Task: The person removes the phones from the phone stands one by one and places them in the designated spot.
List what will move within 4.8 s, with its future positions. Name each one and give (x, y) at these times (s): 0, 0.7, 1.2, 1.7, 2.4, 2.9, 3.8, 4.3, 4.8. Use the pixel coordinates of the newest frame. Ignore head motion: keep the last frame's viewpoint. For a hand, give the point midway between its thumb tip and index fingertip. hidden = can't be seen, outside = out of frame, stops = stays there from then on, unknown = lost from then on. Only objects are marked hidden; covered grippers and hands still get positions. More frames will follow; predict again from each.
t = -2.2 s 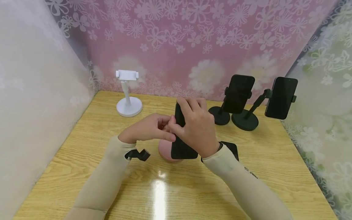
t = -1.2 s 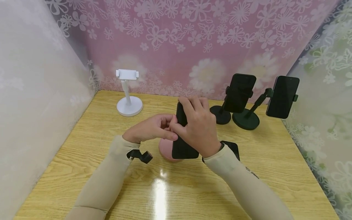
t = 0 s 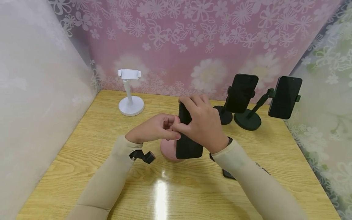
black smartphone: (190, 131) (190, 132) (191, 132) (191, 134) (228, 145) (260, 160) (252, 165) (252, 164) (250, 163)
left hand: (182, 134) (184, 135) (185, 136) (184, 133) (192, 133) stops
right hand: (181, 110) (183, 110) (183, 109) (184, 109) (226, 128) (249, 139) (242, 148) (241, 147) (237, 146)

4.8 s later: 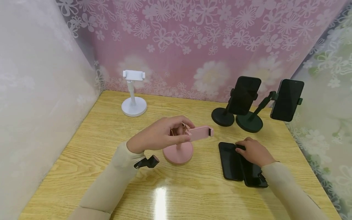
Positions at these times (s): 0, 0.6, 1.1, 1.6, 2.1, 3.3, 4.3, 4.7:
pink phone stand: (181, 144) (180, 144) (181, 144) (184, 144) (180, 133) (170, 100) stops
left hand: (195, 134) (196, 134) (197, 136) (196, 138) (183, 111) (167, 84) (179, 109) (185, 117)
right hand: (239, 148) (236, 146) (220, 130) (216, 141) (236, 140) (254, 127) (266, 99) (261, 96)

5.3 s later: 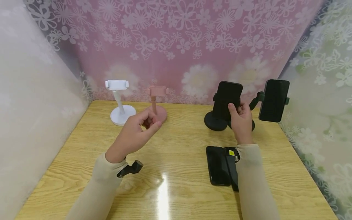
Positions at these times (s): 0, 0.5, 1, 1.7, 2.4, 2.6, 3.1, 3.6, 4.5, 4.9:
black smartphone: (227, 101) (219, 103) (212, 104) (181, 127) (172, 140) (170, 142) (171, 141) (174, 143) stops
black phone stand: (219, 112) (217, 116) (211, 118) (183, 141) (164, 149) (165, 148) (165, 148) (164, 149) stops
left hand: (163, 125) (164, 127) (162, 127) (170, 134) (165, 141) (164, 143) (163, 138) (165, 142) (166, 145) (165, 146)
right hand: (234, 101) (227, 103) (222, 105) (194, 125) (181, 136) (182, 141) (190, 142) (193, 139) (191, 139) (189, 121)

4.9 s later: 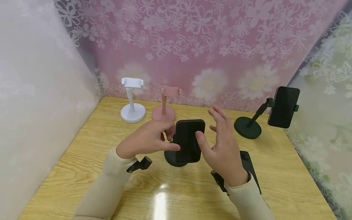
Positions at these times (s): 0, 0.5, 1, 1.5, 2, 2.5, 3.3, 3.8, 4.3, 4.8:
left hand: (180, 143) (182, 142) (184, 141) (187, 142) (187, 138) (187, 133) (190, 133) (192, 138) stops
right hand: (205, 121) (186, 123) (179, 128) (183, 129) (189, 127) (189, 122) (190, 123) (191, 124) stops

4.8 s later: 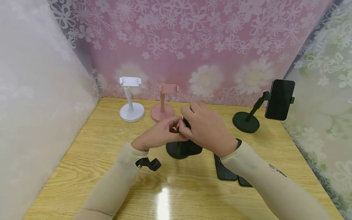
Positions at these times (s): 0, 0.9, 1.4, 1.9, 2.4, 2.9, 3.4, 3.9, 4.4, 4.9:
black smartphone: (192, 135) (191, 137) (191, 137) (192, 138) (192, 138) (194, 139) (193, 140) (203, 163) (207, 165) (206, 163)
left hand: (190, 134) (191, 135) (190, 136) (185, 135) (186, 136) (187, 136) (189, 134) (192, 126) (190, 129) (191, 130)
right hand: (190, 121) (192, 123) (192, 123) (192, 125) (192, 126) (192, 126) (190, 125) (206, 146) (204, 149) (199, 148)

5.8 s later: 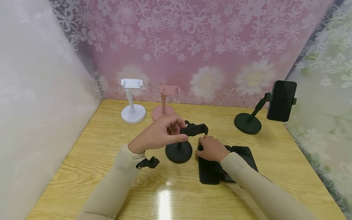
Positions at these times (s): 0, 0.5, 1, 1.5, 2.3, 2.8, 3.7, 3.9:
black phone stand: (181, 143) (179, 142) (186, 139) (187, 132) (195, 107) stops
left hand: (190, 133) (187, 135) (189, 136) (189, 120) (195, 98) (196, 101) (185, 121) (188, 124)
right hand: (203, 147) (209, 117) (211, 122) (223, 122) (229, 124) (220, 128) (222, 115) (254, 105)

